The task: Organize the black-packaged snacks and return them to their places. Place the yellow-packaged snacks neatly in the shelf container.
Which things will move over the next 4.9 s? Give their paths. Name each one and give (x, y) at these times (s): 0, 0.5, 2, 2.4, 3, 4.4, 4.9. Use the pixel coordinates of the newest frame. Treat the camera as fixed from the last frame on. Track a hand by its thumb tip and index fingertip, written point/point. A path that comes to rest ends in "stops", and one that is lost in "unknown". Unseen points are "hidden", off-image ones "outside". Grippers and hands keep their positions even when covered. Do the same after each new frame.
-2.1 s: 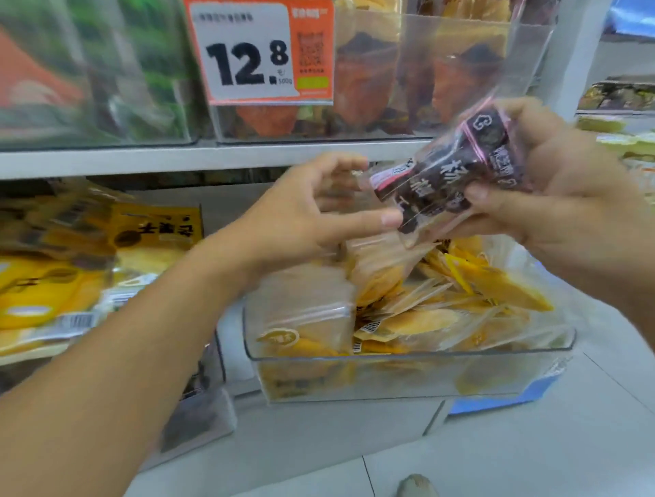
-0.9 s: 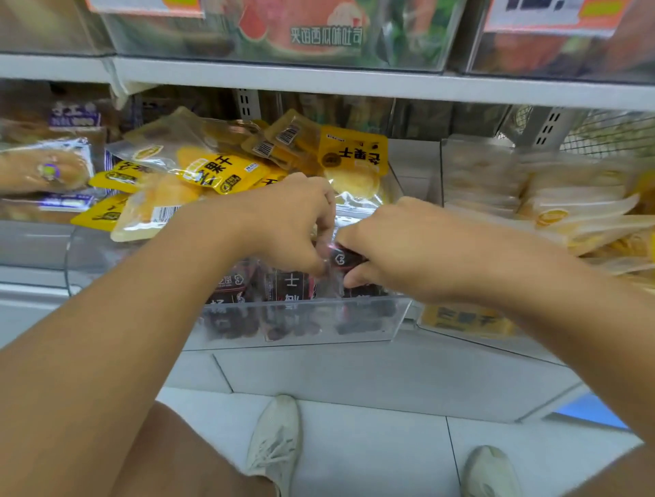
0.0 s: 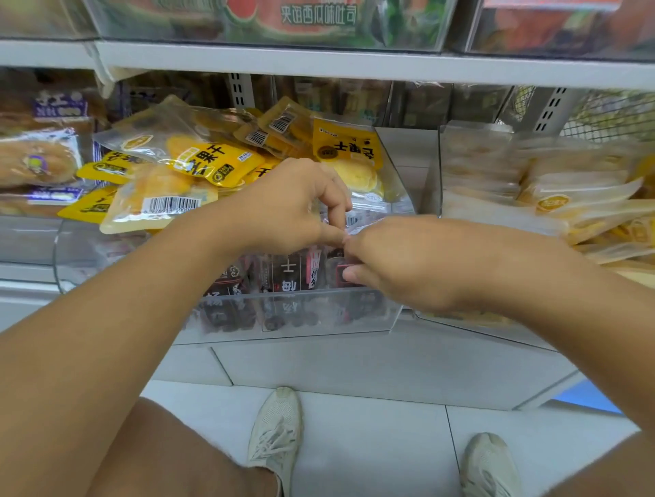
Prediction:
black and pink snack packet: (343, 264) (370, 274) hidden hidden hidden hidden hidden
yellow dried mango pouch: hidden hidden (594, 220) (627, 209) (619, 222) (592, 232) (593, 235)
yellow dried mango pouch: (654, 265) (654, 265) (654, 265) (654, 265) (654, 265) (611, 281) (625, 282)
left hand: (347, 241)/(337, 241) (377, 209)/(361, 211) (548, 207)/(593, 209) outside/(602, 187) (590, 237)/(567, 204) (568, 226)/(553, 192) (572, 229)/(559, 191)
right hand: (338, 275)/(358, 274) (407, 249)/(386, 238) (614, 237)/(604, 245) (614, 197)/(630, 219) (632, 209)/(649, 186) (614, 290)/(576, 270) outside/(576, 278)

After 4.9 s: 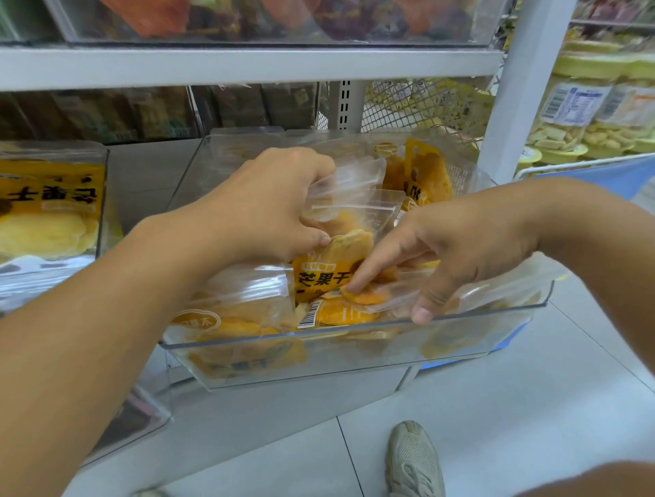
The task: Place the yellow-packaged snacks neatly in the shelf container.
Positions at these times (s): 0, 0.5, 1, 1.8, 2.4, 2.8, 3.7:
yellow dried mango pouch: (338, 249) (336, 251) (330, 261) hidden hidden hidden hidden
yellow dried mango pouch: (379, 293) (378, 292) (371, 287) (359, 264) (357, 257) (341, 278) (325, 265)
yellow dried mango pouch: (343, 315) (343, 315) (343, 315) (343, 315) (343, 315) (343, 315) (372, 293)
left hand: (337, 237)/(315, 198) (340, 225)/(369, 163) (339, 230)/(371, 235) (354, 296)/(355, 216) (336, 301)/(358, 215) (362, 277)/(369, 234) (346, 256)/(366, 251)
right hand: (417, 328)/(345, 295) (439, 319)/(361, 288) (389, 299)/(353, 286) (367, 223)/(352, 224) (386, 231)/(362, 234) (338, 255)/(361, 236) (396, 310)/(339, 291)

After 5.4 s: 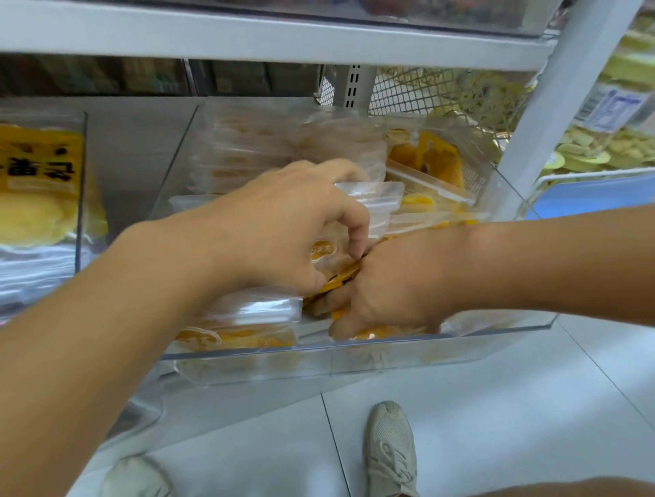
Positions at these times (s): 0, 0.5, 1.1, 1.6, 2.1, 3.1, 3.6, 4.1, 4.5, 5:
yellow dried mango pouch: hidden hidden (404, 294) (331, 313) (387, 322) (327, 329) (321, 317) (329, 331) (323, 332) (325, 346)
yellow dried mango pouch: hidden hidden hidden hidden hidden hidden (417, 290) (402, 293) (405, 296) (357, 286)
left hand: (331, 281)/(362, 257) (330, 285)/(360, 249) (330, 293)/(363, 250) (338, 277)/(368, 256) (332, 307)/(370, 259) (387, 346)/(365, 274) (337, 287)/(331, 273) (379, 298)/(358, 256) (364, 299)/(333, 288) (381, 320)/(315, 265)

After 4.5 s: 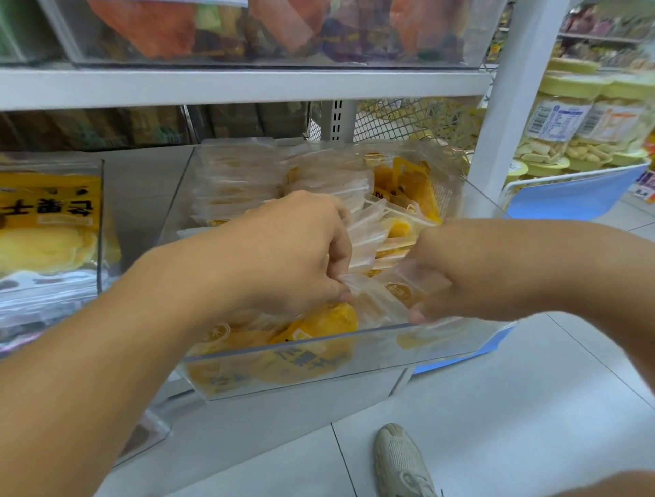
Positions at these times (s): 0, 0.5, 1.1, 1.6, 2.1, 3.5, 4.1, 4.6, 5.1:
yellow dried mango pouch: (319, 330) (318, 336) (305, 334) (302, 332) (307, 332) (345, 324) (352, 328) (347, 325) (347, 325)
yellow dried mango pouch: (394, 294) (347, 285) (350, 290) (354, 291) (361, 287) hidden hidden hidden hidden
yellow dried mango pouch: hidden hidden (408, 295) (428, 247) (414, 264) hidden hidden hidden hidden
left hand: (355, 298)/(326, 289) (368, 308)/(308, 267) (333, 306)/(295, 295) (324, 294)/(289, 285) (346, 291)/(297, 287) (341, 302)/(321, 280) (363, 311)/(383, 197) (411, 221)/(391, 154) (367, 208)/(348, 146)
right hand: (401, 310)/(439, 298) (342, 290)/(313, 302) (394, 284)/(413, 280) (441, 203)/(463, 216) (429, 251)/(424, 251) (371, 263)/(353, 270) (335, 275)/(388, 288) (395, 220)/(417, 188) (365, 215)/(376, 167)

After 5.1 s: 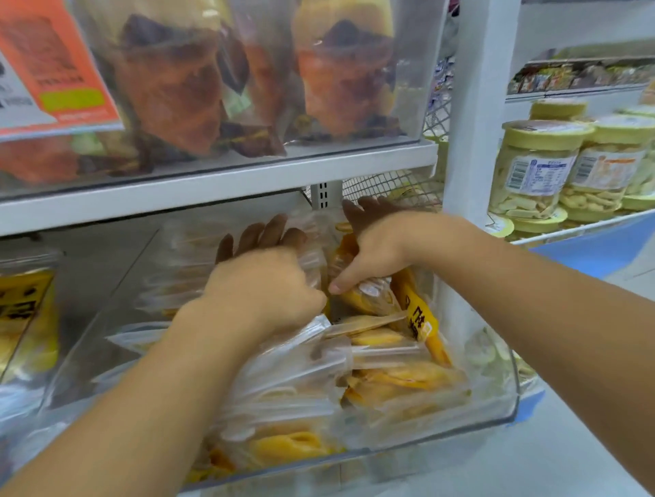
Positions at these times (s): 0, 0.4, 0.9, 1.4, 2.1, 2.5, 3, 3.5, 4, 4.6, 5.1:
yellow dried mango pouch: hidden hidden hidden hidden hidden hidden (161, 351) (184, 339) (166, 346) (119, 365) (151, 368)
yellow dried mango pouch: (154, 463) (154, 463) (154, 463) (154, 463) (154, 463) (154, 463) (154, 463) (154, 463) (154, 463) (154, 463) (139, 487)
left hand: (327, 285)/(309, 217) (347, 283)/(345, 206) (342, 283)/(308, 220) (313, 293)/(273, 231) (261, 268)/(248, 234) (183, 396)/(172, 377) (143, 376)/(128, 333) (145, 310)/(126, 303) (143, 302)/(135, 298) (107, 335)/(88, 311) outside/(92, 482)
right hand: (329, 291)/(349, 231) (341, 287)/(362, 252) (337, 301)/(344, 217) (327, 253)/(316, 238) (262, 245)/(269, 264) (219, 345)/(236, 336) (209, 364)/(211, 342) (194, 304)/(230, 306) (153, 338)/(187, 334) (143, 352)/(170, 312) (184, 384)/(175, 379)

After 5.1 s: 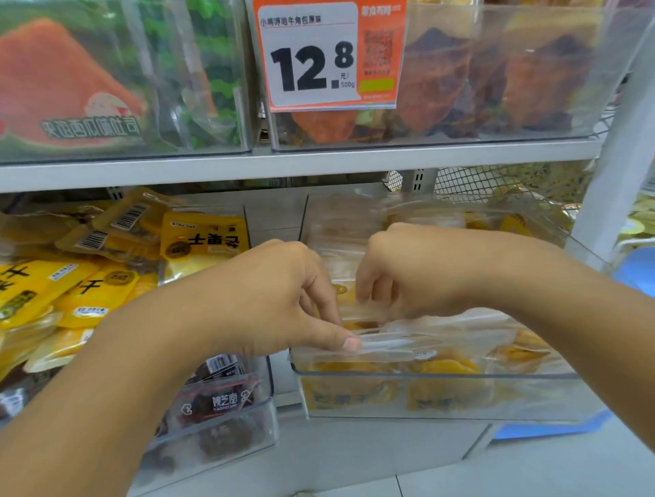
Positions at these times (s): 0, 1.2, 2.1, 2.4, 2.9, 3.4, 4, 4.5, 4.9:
yellow dried mango pouch: (448, 371) (448, 371) (448, 371) (448, 371) (450, 364) (451, 355) (447, 359) (445, 349) (451, 375)
yellow dried mango pouch: (348, 371) (351, 364) (348, 358) (355, 365) (388, 373) stops
yellow dried mango pouch: hidden hidden hidden hidden hidden (525, 309) (505, 328) (549, 272) (503, 299)
left hand: (379, 352)/(363, 344) (345, 348)/(330, 351) (333, 316)/(326, 277) (359, 323)/(381, 262) (463, 343)/(397, 293) (452, 317)/(410, 271) (433, 320)/(433, 266) (433, 292)/(437, 263) (434, 301)/(432, 266)
right hand: (374, 306)/(362, 304) (340, 307)/(338, 318) (412, 272)/(403, 254) (455, 313)/(440, 250) (458, 271)/(443, 258) (437, 245)/(457, 258) (474, 316)/(508, 306) (576, 249)/(613, 266) (554, 264)/(541, 271)

